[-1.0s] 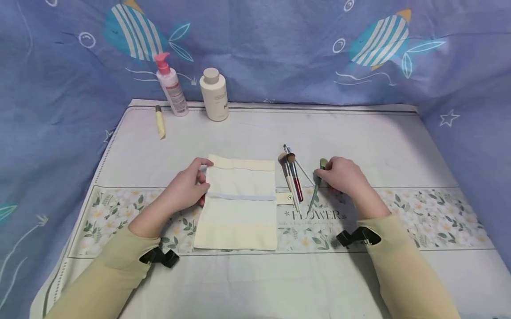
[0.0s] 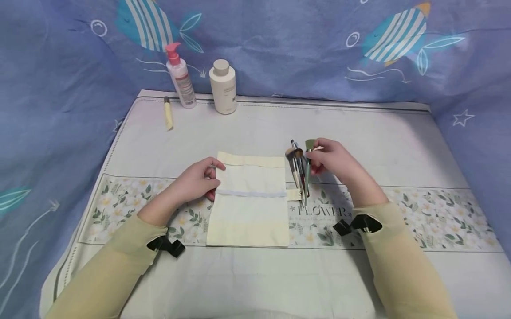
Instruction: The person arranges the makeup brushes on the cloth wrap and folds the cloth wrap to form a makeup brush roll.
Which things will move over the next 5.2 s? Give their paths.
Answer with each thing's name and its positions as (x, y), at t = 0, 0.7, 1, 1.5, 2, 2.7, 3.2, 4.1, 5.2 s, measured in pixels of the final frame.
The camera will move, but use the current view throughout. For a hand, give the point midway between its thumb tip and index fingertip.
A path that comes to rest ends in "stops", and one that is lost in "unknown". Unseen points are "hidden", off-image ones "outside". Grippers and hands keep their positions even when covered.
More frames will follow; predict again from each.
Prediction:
green makeup brush: (308, 168) (289, 161) (284, 168) (283, 184) (282, 195) stops
thin pale blue makeup brush: (298, 149) (298, 149) (298, 149) (298, 149) (298, 149) (298, 149) (311, 161) (308, 152) (280, 161)
right hand: (310, 153) (294, 143) (285, 150) (287, 165) (286, 176) (308, 165) (313, 163) (313, 155) (283, 151)

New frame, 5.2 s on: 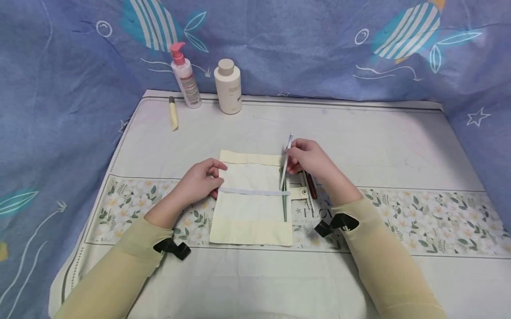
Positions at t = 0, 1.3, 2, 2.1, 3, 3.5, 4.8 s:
thin pale blue makeup brush: (286, 163) (276, 191) (276, 195) stops
thin cream brush with small dark tip: (305, 164) (305, 164) (305, 164) (305, 164) (307, 159) (313, 156) (273, 165)
right hand: (289, 152) (275, 162) (304, 152) (311, 154) (313, 164) (311, 148) (277, 148)

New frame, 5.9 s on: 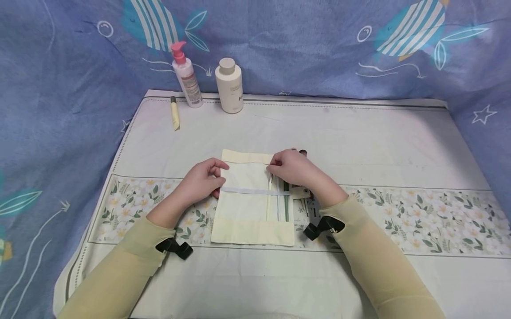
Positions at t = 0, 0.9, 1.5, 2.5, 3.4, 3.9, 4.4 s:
pale lavender brush with white tip: (303, 183) (303, 183) (309, 183) (305, 165) (272, 162) (266, 175) (262, 192)
right hand: (270, 170) (306, 171) (307, 167) (302, 142) (282, 143) (273, 156) (271, 173)

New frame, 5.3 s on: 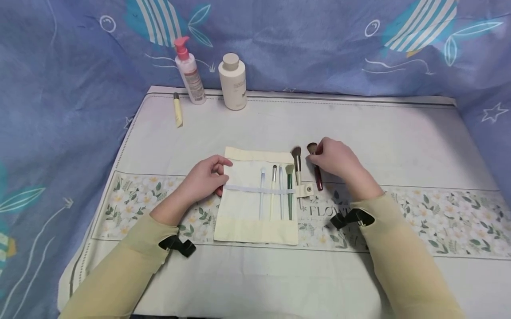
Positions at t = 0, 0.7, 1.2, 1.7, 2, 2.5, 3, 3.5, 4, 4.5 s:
red-handled makeup brush: (316, 168) (309, 161) (284, 152) (257, 163) (252, 178) (250, 194) stops
large beige-handled makeup brush: (298, 175) (298, 175) (298, 175) (298, 175) (298, 175) (298, 175) (302, 174) (304, 172) (308, 173) (310, 165)
right hand: (315, 156) (311, 150) (289, 137) (258, 150) (256, 163) (254, 177) (274, 166) (301, 161) (305, 157) (304, 141)

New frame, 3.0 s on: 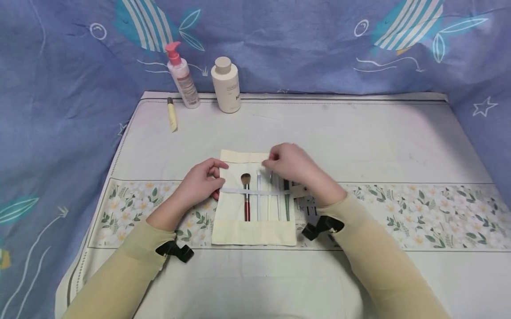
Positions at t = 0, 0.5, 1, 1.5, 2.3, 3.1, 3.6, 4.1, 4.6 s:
large beige-handled makeup brush: (292, 171) (296, 173) (301, 173) (302, 165) (238, 152) (228, 186) (229, 193) stops
left hand: (225, 173) (225, 173) (225, 173) (225, 173) (225, 172) (226, 172) (226, 172) (226, 172) (214, 165)
right hand: (268, 167) (295, 161) (299, 158) (298, 141) (246, 128) (233, 163) (238, 168) (286, 175) (297, 194)

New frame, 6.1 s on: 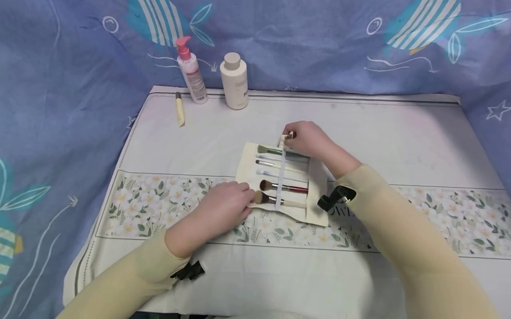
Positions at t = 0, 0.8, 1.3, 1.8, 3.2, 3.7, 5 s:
cream cloth brush wrap: (282, 180) (282, 182) (282, 176) (279, 173) stops
left hand: (250, 206) (245, 200) (244, 189) (242, 179) (270, 197) (261, 186) (252, 159)
right hand: (286, 140) (302, 186) (317, 203) (320, 183) (303, 186) (304, 183) (306, 164)

